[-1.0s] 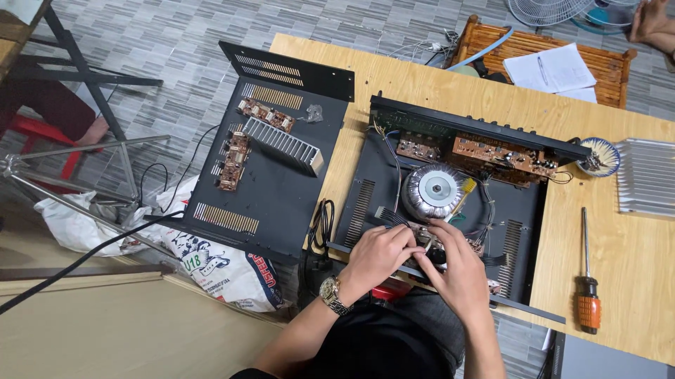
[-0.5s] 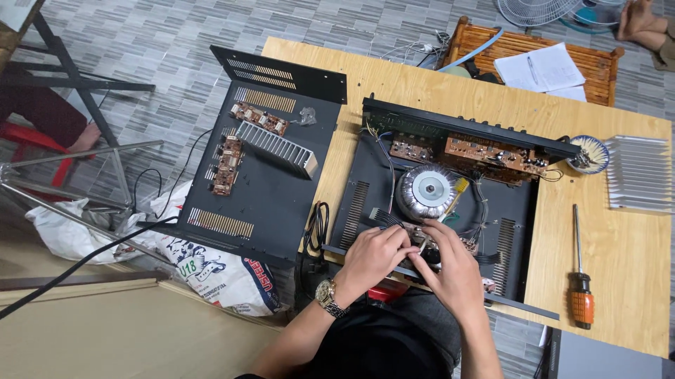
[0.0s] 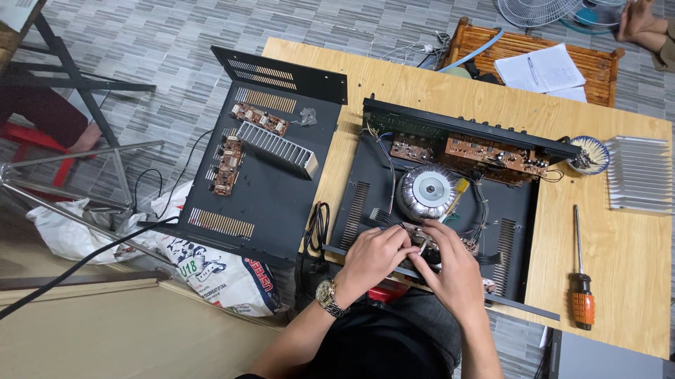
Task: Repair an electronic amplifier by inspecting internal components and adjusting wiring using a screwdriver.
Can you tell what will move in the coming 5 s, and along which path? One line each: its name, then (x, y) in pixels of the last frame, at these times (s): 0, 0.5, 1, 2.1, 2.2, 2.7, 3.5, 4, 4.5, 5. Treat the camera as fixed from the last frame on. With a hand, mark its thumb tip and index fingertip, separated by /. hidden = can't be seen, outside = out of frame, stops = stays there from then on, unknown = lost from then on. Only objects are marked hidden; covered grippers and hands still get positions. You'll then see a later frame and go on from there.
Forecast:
small brush with yellow head and white handle: (448, 208) (448, 208) (448, 208) (448, 208) (448, 208) (448, 208) (448, 208) (406, 199) (355, 136) (358, 110)
left hand: (418, 250)/(401, 248) (417, 249)/(403, 247) (414, 245)/(408, 238) (414, 247)/(411, 241) (413, 247)/(411, 241) (410, 245)/(413, 240) (424, 251)/(417, 240) (369, 211)/(381, 198) (336, 131)/(335, 127) (342, 108)/(343, 102)

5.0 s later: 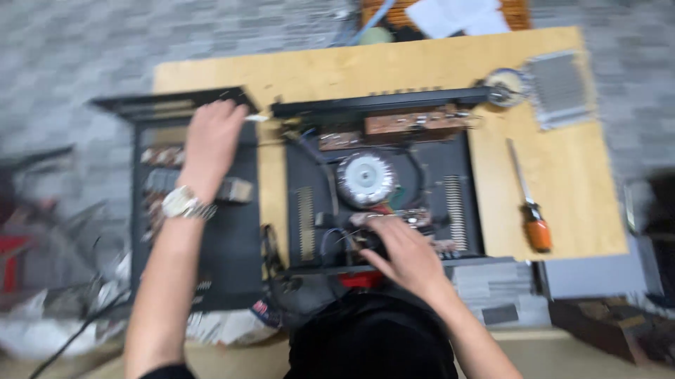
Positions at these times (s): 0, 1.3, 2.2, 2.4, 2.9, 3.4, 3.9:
small brush with yellow head and white handle: (264, 119) (391, 249) (379, 201) (387, 175) (328, 122) (334, 118) (359, 116)
left hand: (246, 123)/(244, 117) (367, 262)/(353, 259) (363, 276)/(364, 263) (353, 286)/(359, 265) (353, 279)/(368, 258) (356, 275)/(368, 259) (356, 275)/(374, 258)
right hand: (363, 251)/(364, 222) (369, 253)/(361, 232) (400, 210)/(394, 198) (412, 194)/(406, 178) (347, 119)/(359, 125) (352, 112)/(358, 118) (376, 116)/(387, 119)

